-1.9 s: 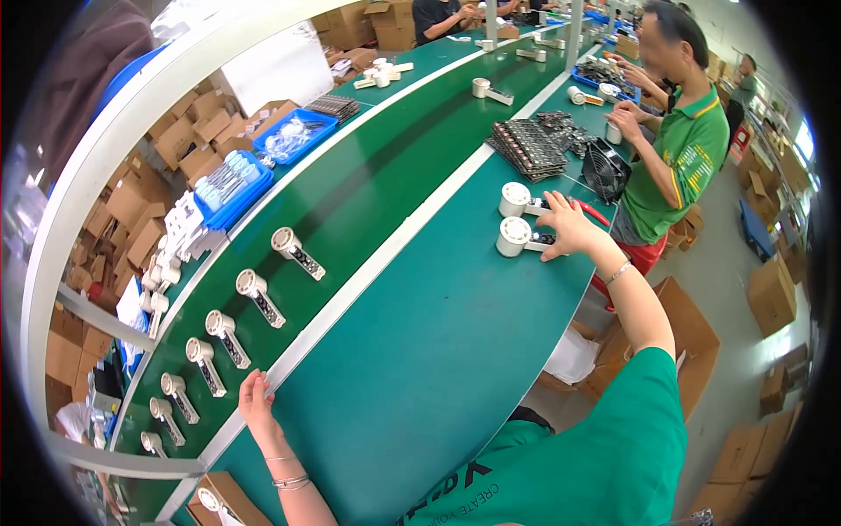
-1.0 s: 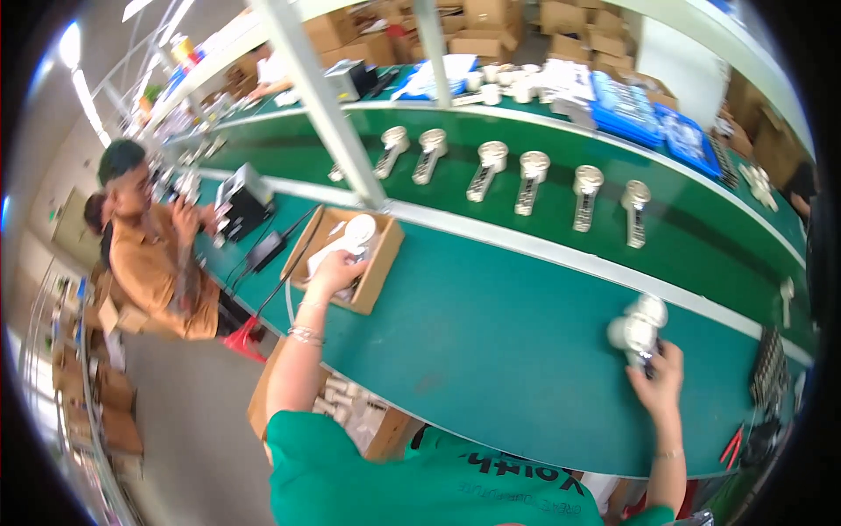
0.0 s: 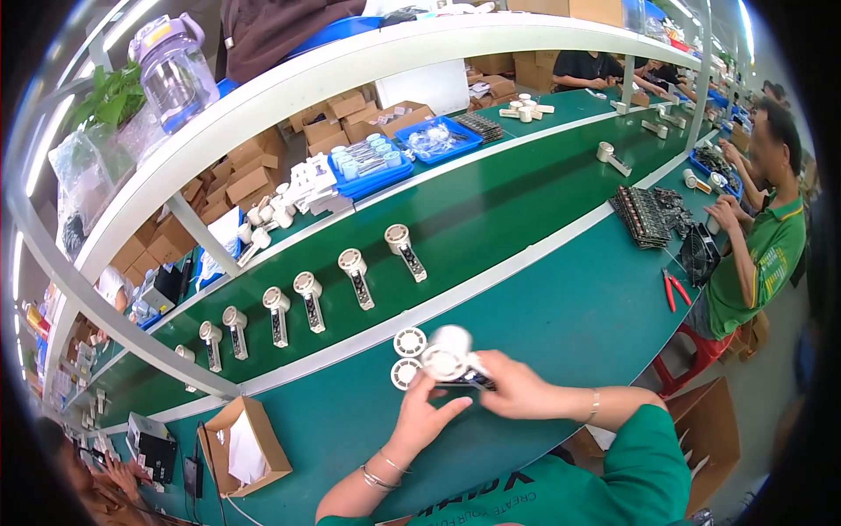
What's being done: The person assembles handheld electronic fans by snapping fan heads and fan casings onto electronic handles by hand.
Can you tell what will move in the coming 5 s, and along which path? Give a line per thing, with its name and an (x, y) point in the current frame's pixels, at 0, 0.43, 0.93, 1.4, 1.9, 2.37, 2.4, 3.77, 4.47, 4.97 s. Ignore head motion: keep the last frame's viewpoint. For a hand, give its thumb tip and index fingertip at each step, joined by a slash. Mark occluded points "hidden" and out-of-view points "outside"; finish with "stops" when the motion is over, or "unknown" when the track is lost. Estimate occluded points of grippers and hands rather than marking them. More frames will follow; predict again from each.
white handheld fan with exposed circuit handle: (411, 376) (427, 377) (426, 374) (407, 399) (409, 400) (420, 394) stops
white handheld fan with exposed circuit handle: (455, 363) (558, 394) (560, 357) (723, 335) (731, 353) (682, 321) (684, 314) (689, 371) (506, 373) (562, 402)
left hand: (462, 399)/(446, 370) (431, 383)/(403, 355) (431, 379)/(400, 351) (409, 407)/(396, 372) (412, 404)/(400, 369) (421, 403)/(411, 366) (421, 403)/(411, 366) outside outside outside
right hand: (483, 395)/(474, 357) (575, 414)/(570, 399) (570, 383)/(567, 361) (664, 374)/(692, 321) (683, 388)/(710, 330) (647, 347)/(673, 282) (647, 341)/(683, 290) (687, 438)/(700, 369) (535, 396)/(523, 362) (582, 412)/(575, 391)

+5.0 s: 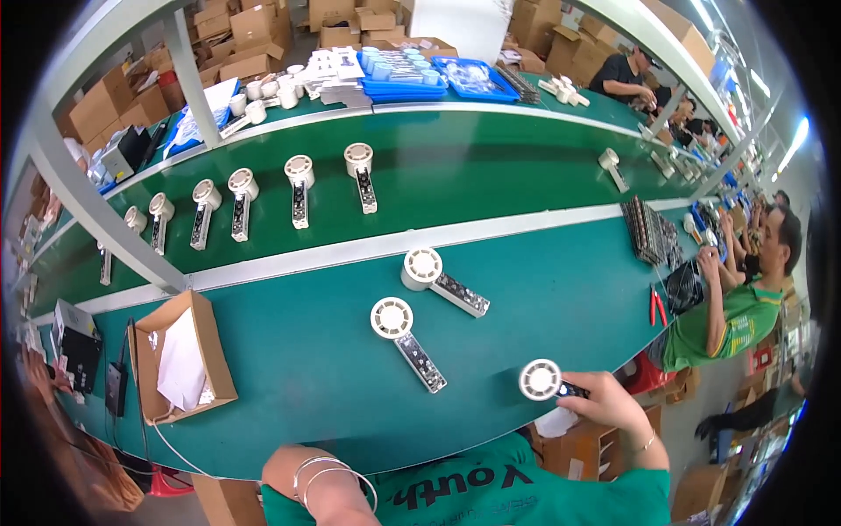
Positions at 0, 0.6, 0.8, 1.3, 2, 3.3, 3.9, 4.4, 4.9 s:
white handheld fan with exposed circuit handle: (552, 384) (717, 354) (717, 354) (541, 238) (711, 338) (287, 508) (298, 522) stops
right hand: (564, 399)/(561, 375) (699, 423)/(714, 368) (701, 384)/(702, 324) (528, 279)/(546, 239) (652, 336)/(656, 286) (311, 518)/(284, 501) (302, 437)/(280, 428) (320, 427)/(292, 417) (308, 443)/(290, 425)

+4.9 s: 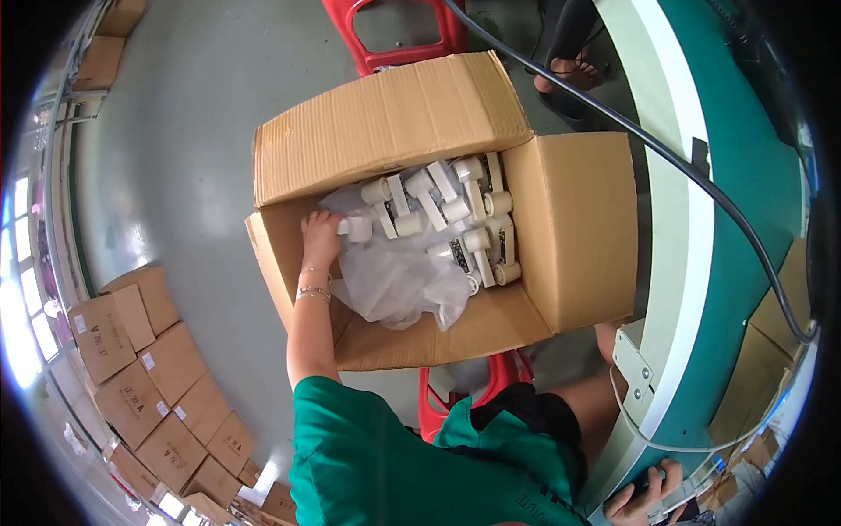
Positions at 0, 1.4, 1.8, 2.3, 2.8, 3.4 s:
white handheld fan with exposed circuit handle: (675, 501) (675, 501) (675, 501) (675, 501) (675, 501) (674, 477)
white handheld fan with exposed circuit handle: (350, 229) (361, 209) (358, 209) hidden hidden hidden
left hand: (335, 228)/(336, 219) (372, 224)/(354, 211) (376, 230)/(350, 215) (388, 215)/(360, 205) (484, 318)/(482, 307) (647, 485)/(655, 467)
right hand: (632, 481)/(656, 464) (625, 491)/(647, 473) (621, 490)/(648, 467) (607, 472)/(626, 456) (639, 518)/(653, 513) (655, 487)/(661, 483)

